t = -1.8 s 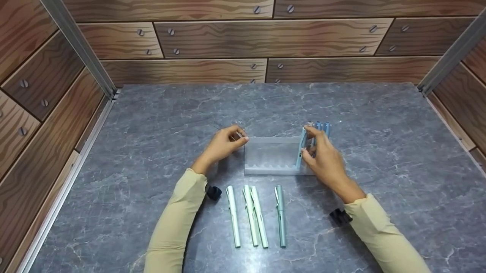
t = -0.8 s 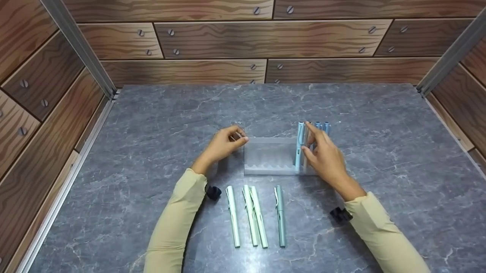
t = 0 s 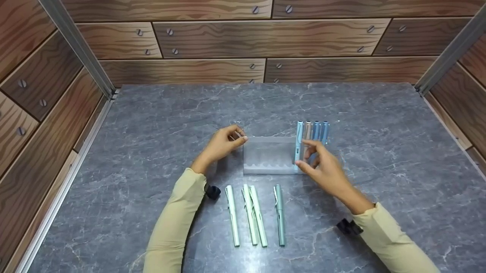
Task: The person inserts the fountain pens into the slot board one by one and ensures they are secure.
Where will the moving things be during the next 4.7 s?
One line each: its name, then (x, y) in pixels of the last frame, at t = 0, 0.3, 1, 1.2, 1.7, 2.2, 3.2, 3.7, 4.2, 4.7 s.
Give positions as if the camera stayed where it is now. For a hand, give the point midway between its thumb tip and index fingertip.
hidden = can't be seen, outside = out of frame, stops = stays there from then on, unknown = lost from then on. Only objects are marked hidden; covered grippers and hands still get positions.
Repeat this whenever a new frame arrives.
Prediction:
dark green fountain pen: (279, 215) (279, 215) (279, 215) (279, 215) (280, 215) (282, 216) (288, 209) (290, 198) (294, 182) (295, 164)
right hand: (304, 155) (294, 170) (283, 193) (282, 194) (280, 197) (280, 198) (285, 190) (290, 181) (296, 166) (302, 153)

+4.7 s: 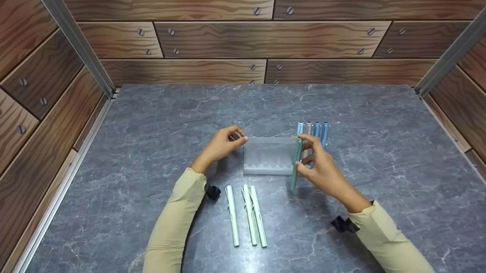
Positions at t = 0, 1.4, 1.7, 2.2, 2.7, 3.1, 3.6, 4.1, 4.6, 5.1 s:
dark green fountain pen: (295, 165) (293, 147) (292, 147) (291, 146) (289, 139) stops
right hand: (303, 153) (303, 142) (300, 143) (299, 140) (299, 140) (293, 148) (283, 161) (270, 183) (262, 196) (260, 199)

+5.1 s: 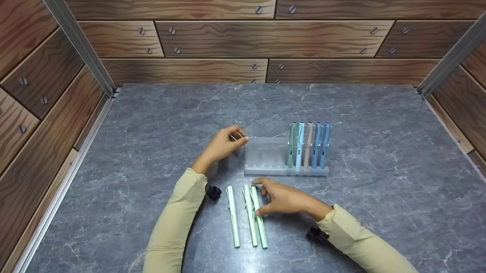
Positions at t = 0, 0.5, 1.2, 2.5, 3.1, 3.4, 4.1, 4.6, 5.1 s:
light green fountain pen: (260, 218) (260, 218) (262, 217) (280, 193) (280, 173) (282, 162) (284, 150) stops
right hand: (261, 200) (258, 201) (261, 200) (275, 178) (281, 161) (285, 151) (291, 141) stops

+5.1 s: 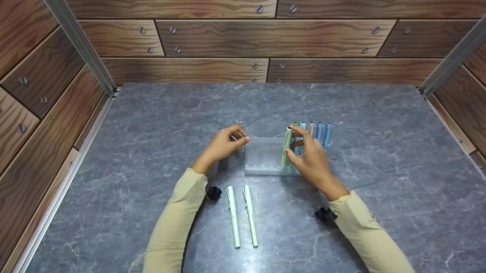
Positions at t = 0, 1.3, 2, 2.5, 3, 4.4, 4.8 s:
right hand: (294, 142) (294, 139) (288, 146) (277, 161) (265, 177) (253, 200) (251, 199)

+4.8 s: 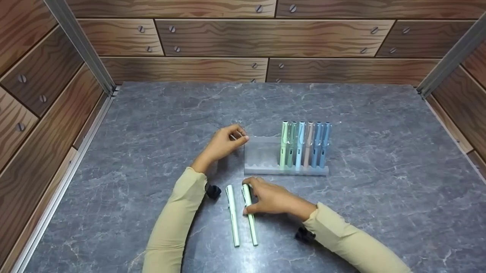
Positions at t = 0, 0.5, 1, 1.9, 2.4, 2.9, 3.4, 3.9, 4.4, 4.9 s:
light green fountain pen: (251, 215) (257, 214) (261, 205) (269, 180) (274, 166) (277, 156) (279, 149) stops
right hand: (250, 198) (254, 198) (258, 188) (271, 165) (279, 155) (284, 146) (287, 140) (285, 141) stops

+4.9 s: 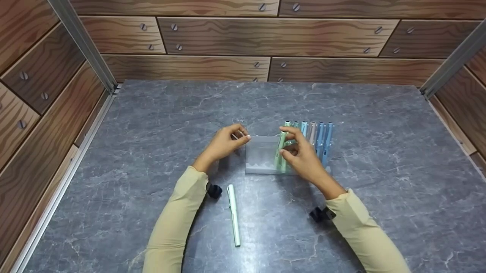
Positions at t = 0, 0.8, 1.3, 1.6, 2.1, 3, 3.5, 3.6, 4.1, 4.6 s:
right hand: (286, 144) (286, 137) (283, 143) (277, 149) (264, 163) (245, 188) (241, 195) (239, 196) stops

